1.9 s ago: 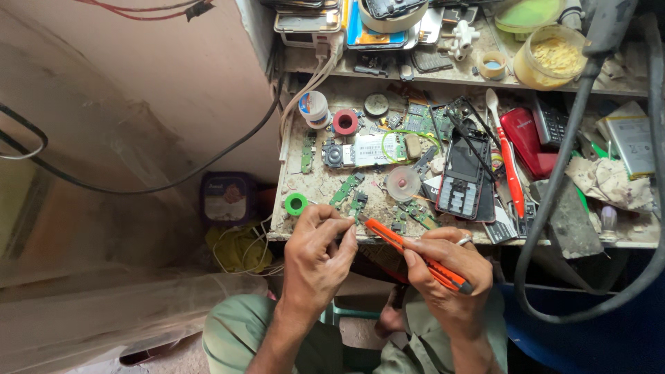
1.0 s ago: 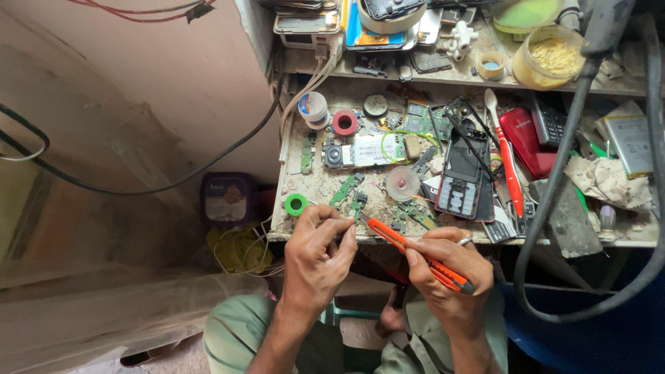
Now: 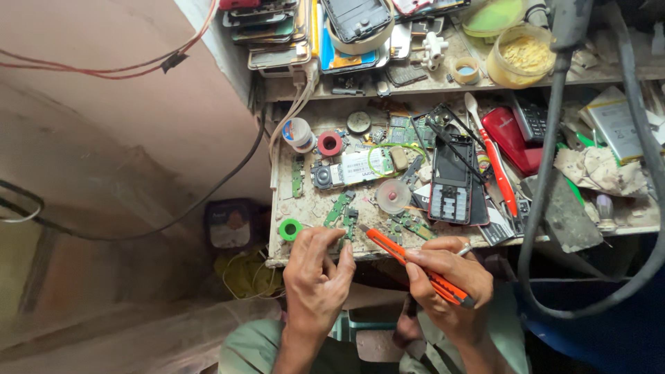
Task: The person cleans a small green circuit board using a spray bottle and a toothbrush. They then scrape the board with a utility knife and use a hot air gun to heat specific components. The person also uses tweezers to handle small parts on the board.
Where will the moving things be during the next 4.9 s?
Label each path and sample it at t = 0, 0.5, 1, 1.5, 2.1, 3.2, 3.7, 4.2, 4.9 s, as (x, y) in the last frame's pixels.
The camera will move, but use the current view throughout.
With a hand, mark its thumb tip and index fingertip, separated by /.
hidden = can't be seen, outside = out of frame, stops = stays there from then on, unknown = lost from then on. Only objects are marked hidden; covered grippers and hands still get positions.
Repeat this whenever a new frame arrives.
orange utility knife: (418, 267) (422, 268) (420, 269) (419, 269) (415, 267) (427, 272) (438, 273) (564, 272) (557, 277)
small green circuit board with black parts: (348, 224) (350, 223) (350, 223) (350, 224) (350, 223) (357, 223) (358, 225) (352, 198) hidden
left hand: (348, 249)/(342, 232) (349, 249)/(344, 233) (350, 250)/(342, 233) (349, 251)/(343, 233) (348, 247)/(342, 232) (359, 236)/(344, 227) (350, 229)/(339, 229) (349, 218)/(348, 220) (405, 234)/(403, 214)
right hand: (412, 262)/(413, 254) (415, 264)/(415, 254) (414, 266)/(414, 254) (414, 267)/(412, 256) (412, 264)/(411, 254) (420, 273)/(423, 261) (435, 278)/(433, 258) (576, 294)/(568, 255) (569, 295)/(559, 257)

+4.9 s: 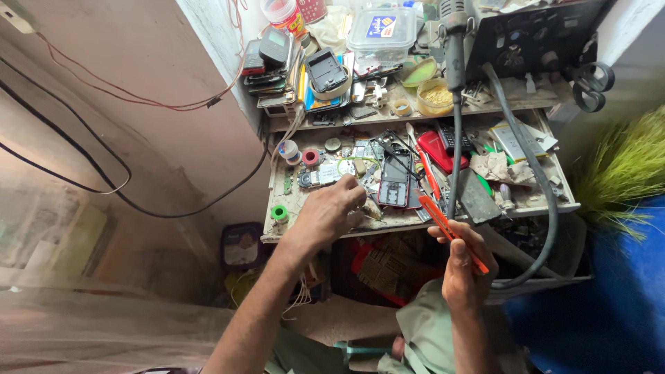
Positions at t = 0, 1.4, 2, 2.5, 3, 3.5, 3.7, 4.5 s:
orange utility knife: (453, 234) (376, 256) (371, 257) stops
small green circuit board with gold patch: (370, 210) (337, 242) stops
left hand: (360, 218)/(358, 203) (324, 244)/(317, 234) stops
right hand: (460, 244)/(455, 221) (365, 253)/(369, 246) (360, 256)/(362, 249) stops

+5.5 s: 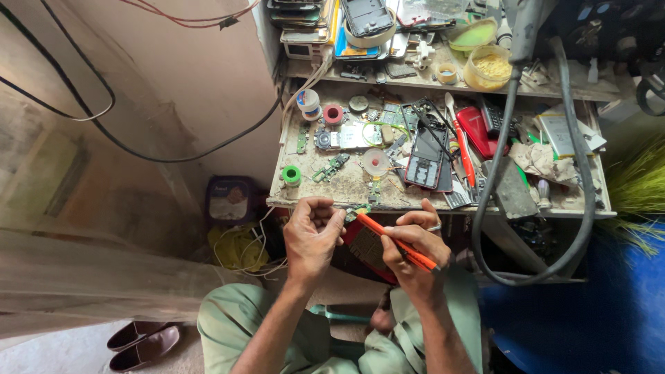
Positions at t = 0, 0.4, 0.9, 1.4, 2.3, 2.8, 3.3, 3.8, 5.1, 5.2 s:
orange utility knife: (398, 242) (398, 242) (470, 244) (457, 287) (463, 160) (460, 175) (455, 152) stops
small green circuit board with gold patch: (354, 214) (355, 214) (345, 211) (328, 230) (320, 247) (316, 243) (306, 239) (313, 218) (316, 212) (311, 215)
grey rectangular block: (513, 190) (513, 190) (513, 190) (513, 190) (513, 190) (513, 190) (513, 190) (524, 197) (337, 193) (337, 194)
left hand: (343, 212)/(332, 203) (342, 212)/(332, 203) (328, 224)/(321, 211) (312, 252)/(298, 228) (296, 269)/(274, 246) (291, 261)/(294, 250) (289, 252)/(291, 242) (299, 248)/(305, 230) (308, 234)/(311, 217) (301, 244)/(300, 229)
right hand: (384, 236)/(389, 229) (385, 235)/(389, 230) (448, 234)/(460, 227) (442, 268)/(449, 261) (453, 170)/(472, 145) (458, 160)/(469, 142) (522, 162)/(533, 149) (514, 207)/(538, 193) (364, 207)/(371, 187) (431, 185)/(432, 172)

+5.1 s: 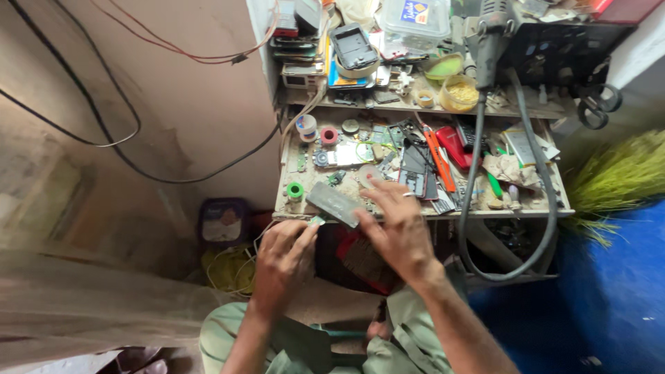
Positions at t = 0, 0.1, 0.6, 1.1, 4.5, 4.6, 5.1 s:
hot air gun with hose: (490, 37) (490, 37) (490, 37) (490, 37) outside (512, 24) (390, 238)
left hand: (311, 242)/(315, 225) (305, 251)/(305, 236) (304, 313)/(306, 298) (307, 310)/(308, 294) (328, 319)/(325, 315) (347, 309)/(344, 303) (406, 268)/(411, 261)
right hand: (361, 214)/(367, 195) (418, 191)/(418, 180) (452, 194)/(462, 190) (496, 171)/(503, 174) (512, 48)/(538, 32) (510, 96)/(536, 86) (388, 336)/(409, 325)

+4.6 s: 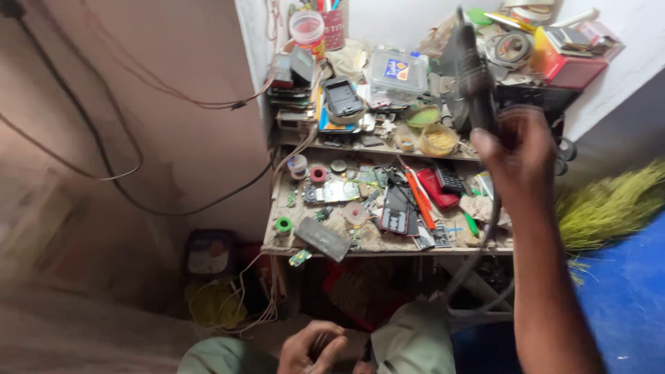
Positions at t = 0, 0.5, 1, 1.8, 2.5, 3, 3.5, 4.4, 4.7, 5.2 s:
metal tweezers: hidden hidden (369, 308) (328, 306) (337, 295) stops
hot air gun with hose: (476, 83) (378, 263) (389, 284) (351, 207) (337, 202) (336, 204) stops
left hand: (339, 337)/(336, 331) (393, 291)/(398, 284) (392, 314)/(401, 307) (327, 288)/(334, 301) (331, 280)/(337, 294) stops
right hand: (479, 139)/(500, 132) (378, 362)/(398, 349) (410, 321)/(432, 295) (340, 198)/(354, 192) (323, 189)/(337, 189) (319, 191)/(335, 190) stops

